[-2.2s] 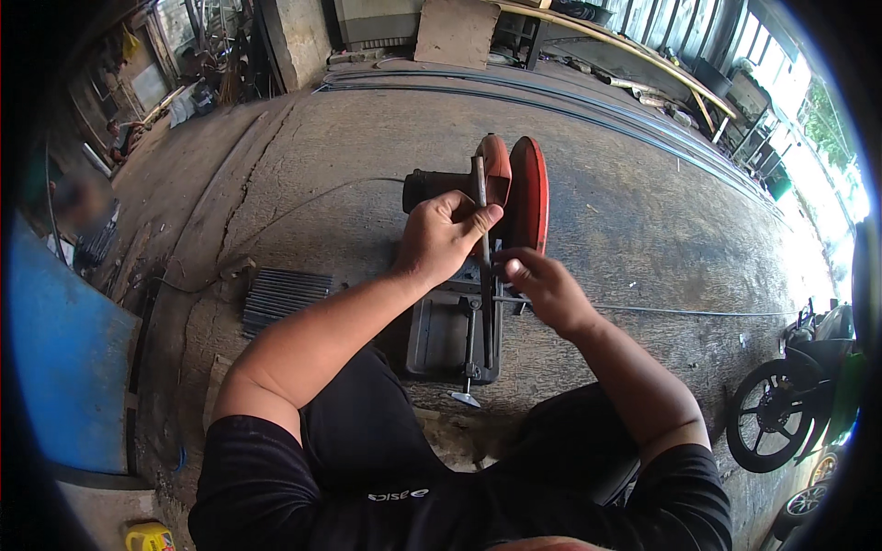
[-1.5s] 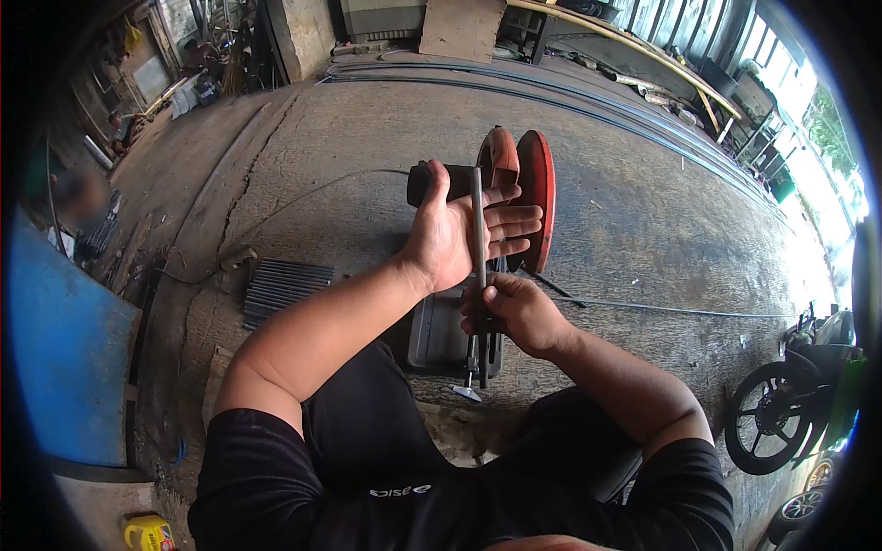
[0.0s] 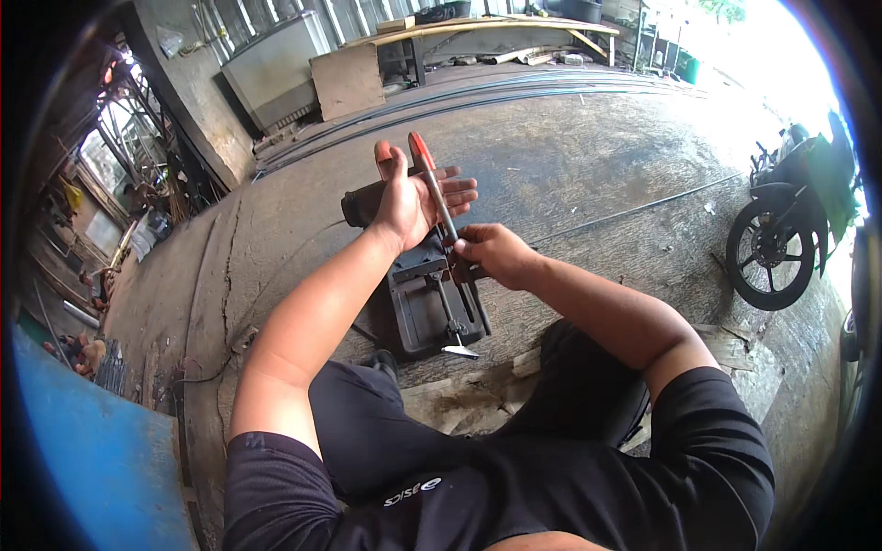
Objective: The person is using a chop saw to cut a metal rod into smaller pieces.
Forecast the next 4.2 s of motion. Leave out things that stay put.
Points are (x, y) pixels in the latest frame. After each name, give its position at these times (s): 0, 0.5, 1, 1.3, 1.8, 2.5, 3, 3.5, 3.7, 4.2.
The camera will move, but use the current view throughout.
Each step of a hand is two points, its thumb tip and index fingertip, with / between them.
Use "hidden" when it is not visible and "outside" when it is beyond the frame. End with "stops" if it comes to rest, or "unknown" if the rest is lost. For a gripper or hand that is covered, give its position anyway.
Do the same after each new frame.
short dark metal rod: (455, 245) (482, 224) (497, 204) (494, 246) (484, 273) (487, 272) (479, 277) stops
left hand: (389, 149)/(460, 170) (407, 136)/(482, 156) (413, 154)/(455, 173) (407, 141)/(416, 140) (379, 141)/(385, 150) stops
right hand: (456, 242)/(449, 246) (480, 218)/(471, 220) (495, 192)/(484, 202) (492, 235)/(485, 244) (479, 258)/(474, 267) (478, 256)/(474, 265) (467, 262)/(467, 269) (463, 264)/(466, 270) stops

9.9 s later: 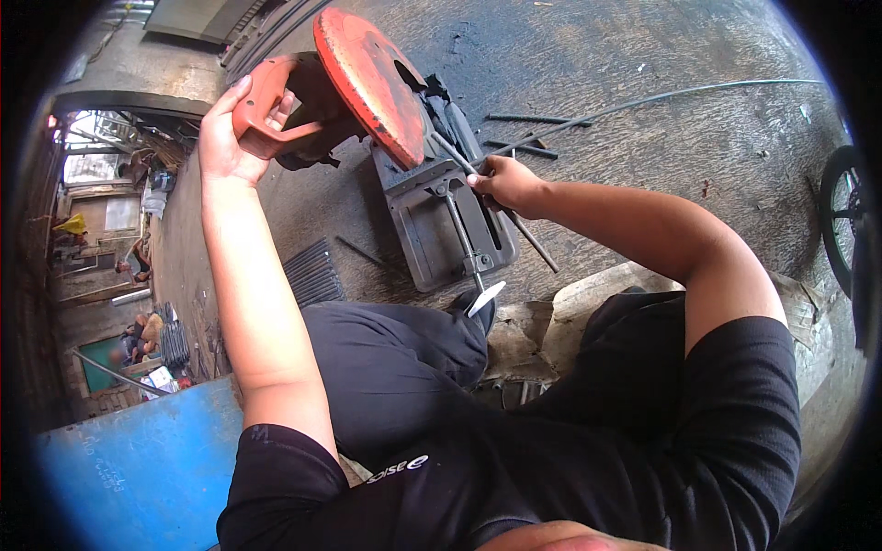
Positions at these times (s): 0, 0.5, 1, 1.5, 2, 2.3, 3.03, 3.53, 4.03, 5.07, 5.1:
short dark metal rod: (496, 198) (490, 208) (490, 206) (526, 110) (511, 105) stops
right hand: (467, 178)/(474, 185) (464, 182)/(470, 190) (469, 180)/(466, 193) (483, 111)/(493, 115) (469, 119)/(480, 119) (470, 119)/(482, 121) (477, 120)/(475, 123) (476, 119)/(475, 120) (477, 117)/(485, 118) stops

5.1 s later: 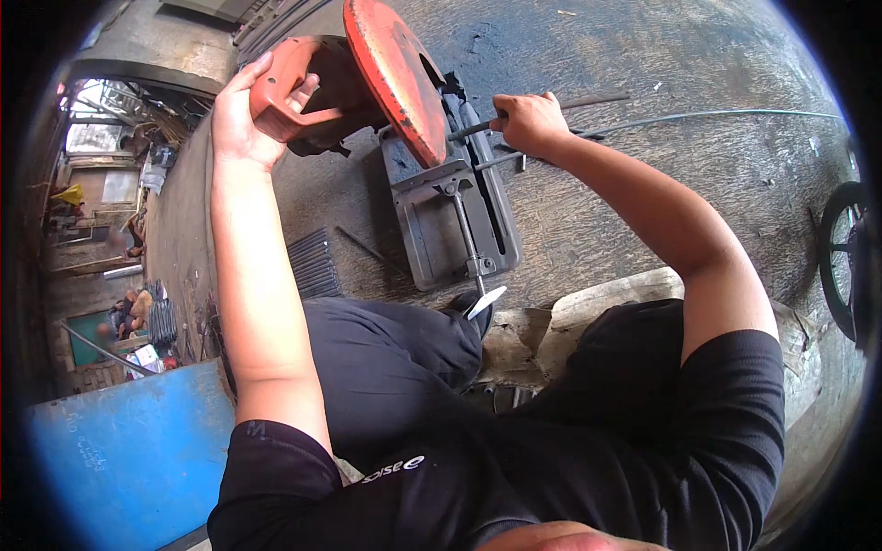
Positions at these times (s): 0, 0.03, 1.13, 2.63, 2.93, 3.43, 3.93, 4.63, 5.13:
short dark metal rod: (536, 113) (536, 114) (526, 118) (531, 146) (553, 134) (492, 176) (419, 216) (368, 268) (361, 254)
left hand: (263, 58)/(292, 48) (264, 59)/(294, 48) (259, 61)/(292, 51) (261, 62)/(293, 53) (270, 53)/(296, 46) (327, 83)/(403, 61) (352, 188)/(367, 153) (281, 240)/(281, 204) unknown
right hand: (496, 124)/(506, 120) (495, 123)/(505, 120) (488, 125)/(496, 122) (493, 135)/(506, 144) (538, 101)/(539, 122) (497, 97)/(461, 143) (435, 279)/(448, 240) (402, 302)/(416, 277) (381, 334)/(390, 302)

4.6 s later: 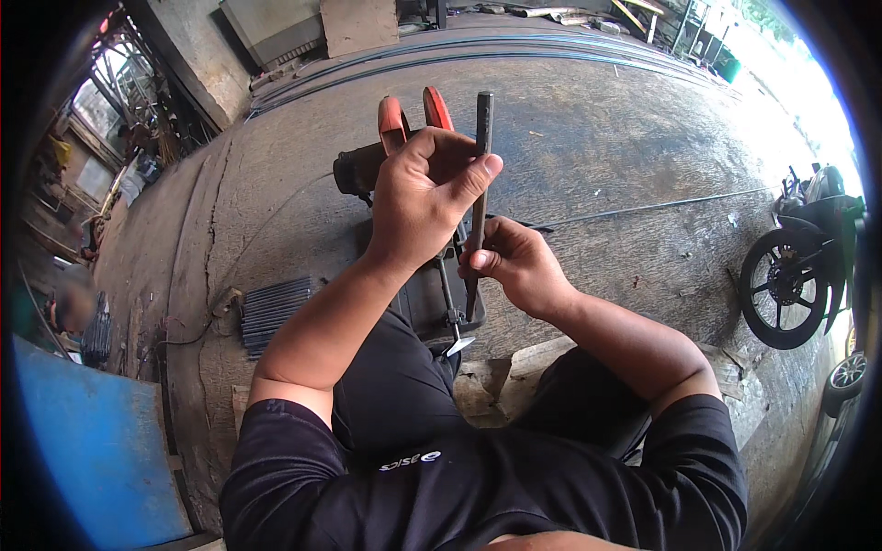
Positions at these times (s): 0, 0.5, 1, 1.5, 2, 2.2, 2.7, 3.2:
short dark metal rod: (478, 214) (468, 211) (480, 195) (479, 190) (474, 191) (476, 190) (518, 167) (557, 145)
left hand: (492, 162)/(477, 157) (351, 28)/(520, 43) outside/(571, 96) outside/(598, 54) unknown
right hand: (470, 256)/(473, 249) (465, 263)/(468, 250) (471, 249)/(473, 236) (469, 247)/(475, 235) (471, 248)/(474, 240) (470, 247)/(473, 238) (510, 198)/(507, 193) (546, 124)/(536, 142)

